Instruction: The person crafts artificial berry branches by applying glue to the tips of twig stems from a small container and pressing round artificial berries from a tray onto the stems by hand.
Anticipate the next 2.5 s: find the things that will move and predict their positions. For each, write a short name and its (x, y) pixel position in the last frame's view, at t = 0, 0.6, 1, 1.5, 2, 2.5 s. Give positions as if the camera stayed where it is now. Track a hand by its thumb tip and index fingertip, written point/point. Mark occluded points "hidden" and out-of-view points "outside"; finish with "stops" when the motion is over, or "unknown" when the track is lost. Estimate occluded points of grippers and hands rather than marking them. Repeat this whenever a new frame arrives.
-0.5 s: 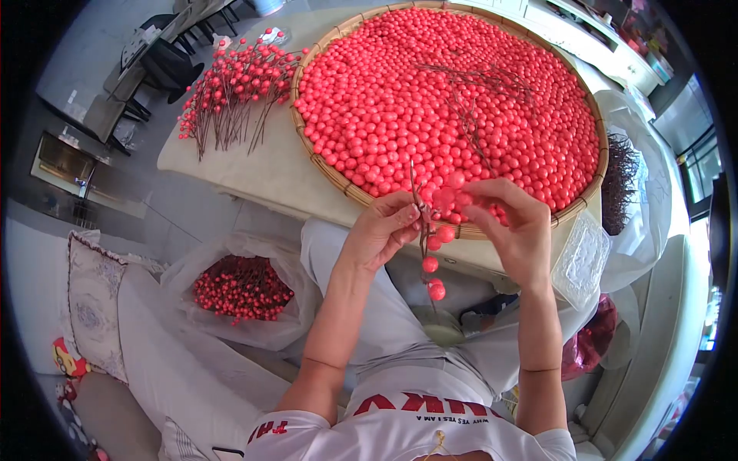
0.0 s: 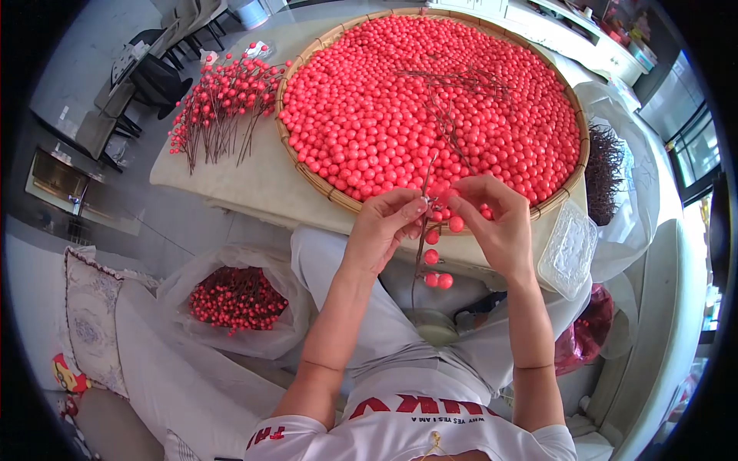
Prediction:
twig stem with red berries: (426, 236) (430, 235) (438, 229) (437, 237) (438, 245) (438, 247)
round red artificial berry: (450, 197) (454, 199) (456, 198) (444, 211) (449, 215) (447, 218)
round red artificial berry: hidden hidden hidden (470, 183) (467, 193) (462, 200)
left hand: (417, 207)/(425, 200) (432, 203)/(437, 200) (440, 202)/(443, 200) (436, 204)/(441, 208) (443, 208)/(448, 219) (444, 208)/(448, 219)
right hand: (454, 205)/(453, 189) (460, 209)/(454, 193) (463, 204)/(460, 194) (480, 182)/(473, 174) (476, 195)/(468, 184) (468, 205)/(464, 191)

